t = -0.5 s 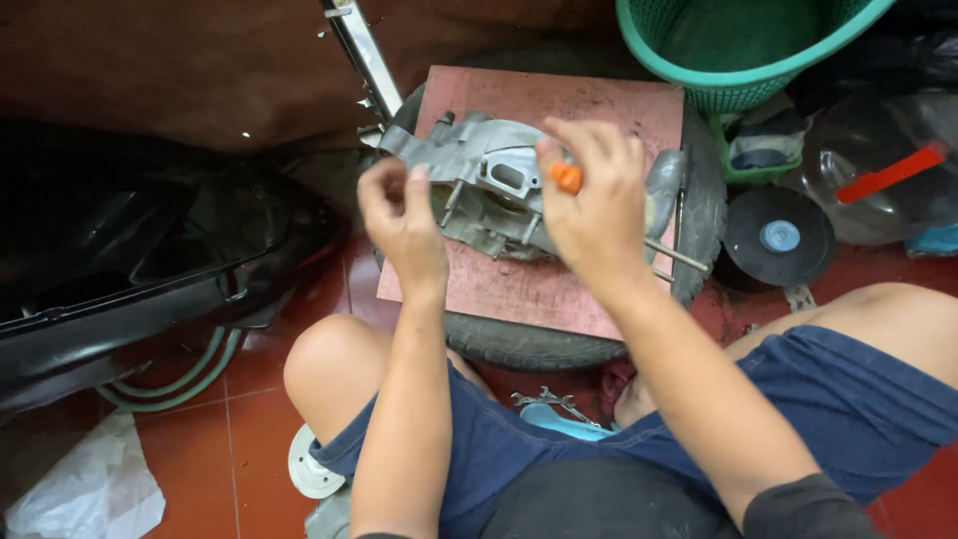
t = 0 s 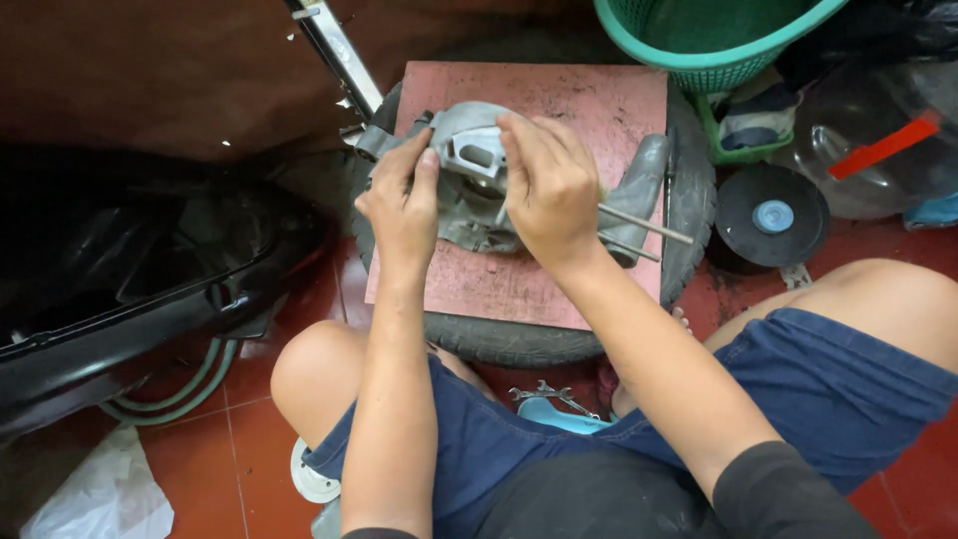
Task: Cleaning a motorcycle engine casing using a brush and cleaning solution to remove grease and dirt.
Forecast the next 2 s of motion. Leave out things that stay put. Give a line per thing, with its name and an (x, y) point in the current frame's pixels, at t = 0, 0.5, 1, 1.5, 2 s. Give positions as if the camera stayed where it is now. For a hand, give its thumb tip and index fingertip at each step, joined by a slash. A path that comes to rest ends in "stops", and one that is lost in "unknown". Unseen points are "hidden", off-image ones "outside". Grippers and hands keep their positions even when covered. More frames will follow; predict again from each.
gray metal engine casing: (491, 177) (491, 194) (492, 174) (497, 148) (504, 167)
orange-handled paintbrush: (548, 148) (550, 127) (550, 127) (550, 127) (536, 162)
left hand: (431, 154)/(433, 134) (429, 181)/(423, 148) (431, 191)/(418, 154) (451, 169)/(447, 141) (526, 125)/(528, 124)
right hand: (504, 131)/(498, 114) (508, 185)/(530, 149) (494, 171)/(503, 151) (561, 168)/(548, 145) (556, 174)/(545, 161)

